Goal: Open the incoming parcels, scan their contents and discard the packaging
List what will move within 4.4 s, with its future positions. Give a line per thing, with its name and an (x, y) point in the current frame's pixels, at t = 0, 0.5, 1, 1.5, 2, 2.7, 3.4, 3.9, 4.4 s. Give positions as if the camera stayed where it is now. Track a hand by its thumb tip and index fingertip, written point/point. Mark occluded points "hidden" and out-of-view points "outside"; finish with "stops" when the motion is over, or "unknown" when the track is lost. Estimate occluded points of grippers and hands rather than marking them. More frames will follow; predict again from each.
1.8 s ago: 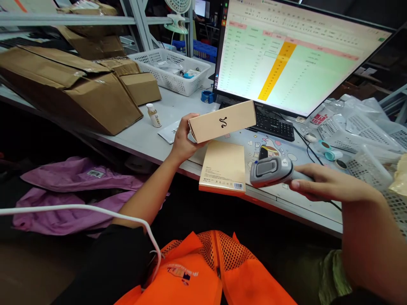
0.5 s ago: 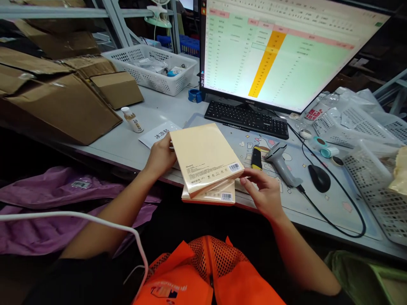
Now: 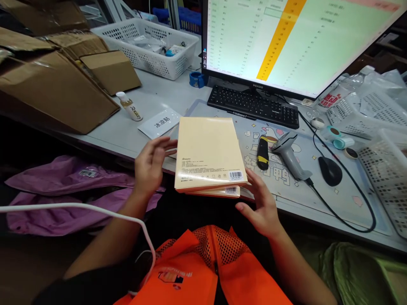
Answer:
cream product box with orange sides: (210, 152) (207, 146) (208, 144) (213, 138) (213, 147) (237, 159) stops
cream product box with orange sides: (211, 188) (210, 184) (208, 182) (209, 180) (209, 184) (228, 193) hidden hidden hidden
black computer mouse: (330, 170) (330, 170) (330, 170) (330, 170) (330, 170) (322, 166) (320, 168) (321, 169) (323, 170)
left hand: (168, 152)/(173, 139) (189, 182)/(187, 164) (188, 179)/(189, 168) (191, 170)/(192, 158) (194, 185)/(184, 165) (207, 187)/(200, 156) (225, 96)/(224, 89) (229, 106)/(225, 96) (230, 106)/(225, 96)
right hand: (235, 203)/(246, 172) (224, 202)/(238, 170) (225, 199)/(238, 169) (225, 198)/(239, 165) (229, 204)/(237, 176) (316, 164)/(324, 155) (315, 168)/(317, 160) unknown

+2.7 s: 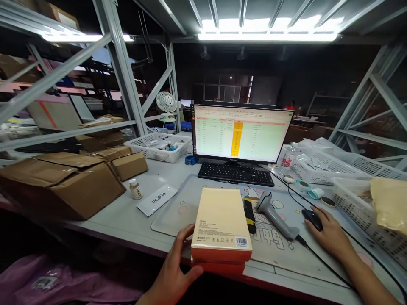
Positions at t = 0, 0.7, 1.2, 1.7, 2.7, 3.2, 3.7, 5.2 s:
left hand: (196, 262)/(191, 226) (212, 170)/(211, 165) (217, 176)/(213, 169) stops

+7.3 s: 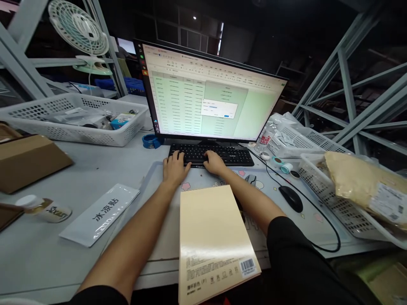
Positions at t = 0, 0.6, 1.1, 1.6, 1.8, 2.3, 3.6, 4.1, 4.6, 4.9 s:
right hand: (206, 162)/(203, 157) (206, 162)/(203, 156) (207, 162)/(204, 156) (206, 163)/(203, 157) (206, 164)/(203, 156) (203, 163)/(200, 158) (234, 154)/(228, 151) (281, 196)/(279, 185) stops

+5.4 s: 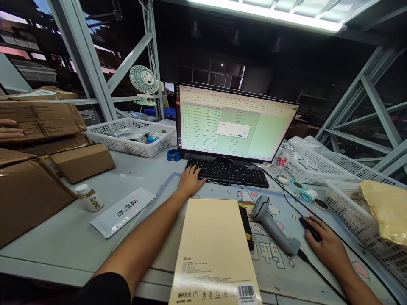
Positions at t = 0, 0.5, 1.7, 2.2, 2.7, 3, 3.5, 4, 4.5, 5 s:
left hand: (205, 178)/(200, 168) (207, 179)/(200, 168) (207, 180)/(203, 169) (209, 181)/(204, 170) (210, 180)/(203, 169) (211, 180)/(203, 170) (212, 180)/(203, 169) (214, 180)/(203, 169) (208, 181)/(203, 170) (207, 180)/(203, 170)
right hand: (306, 230)/(302, 219) (306, 229)/(302, 218) (308, 229)/(310, 220) (310, 230)/(313, 216) (309, 229)/(314, 217) (309, 229)/(315, 216) (309, 229)/(315, 215) (309, 229)/(314, 213) (307, 230)/(312, 218) (307, 229)/(309, 220)

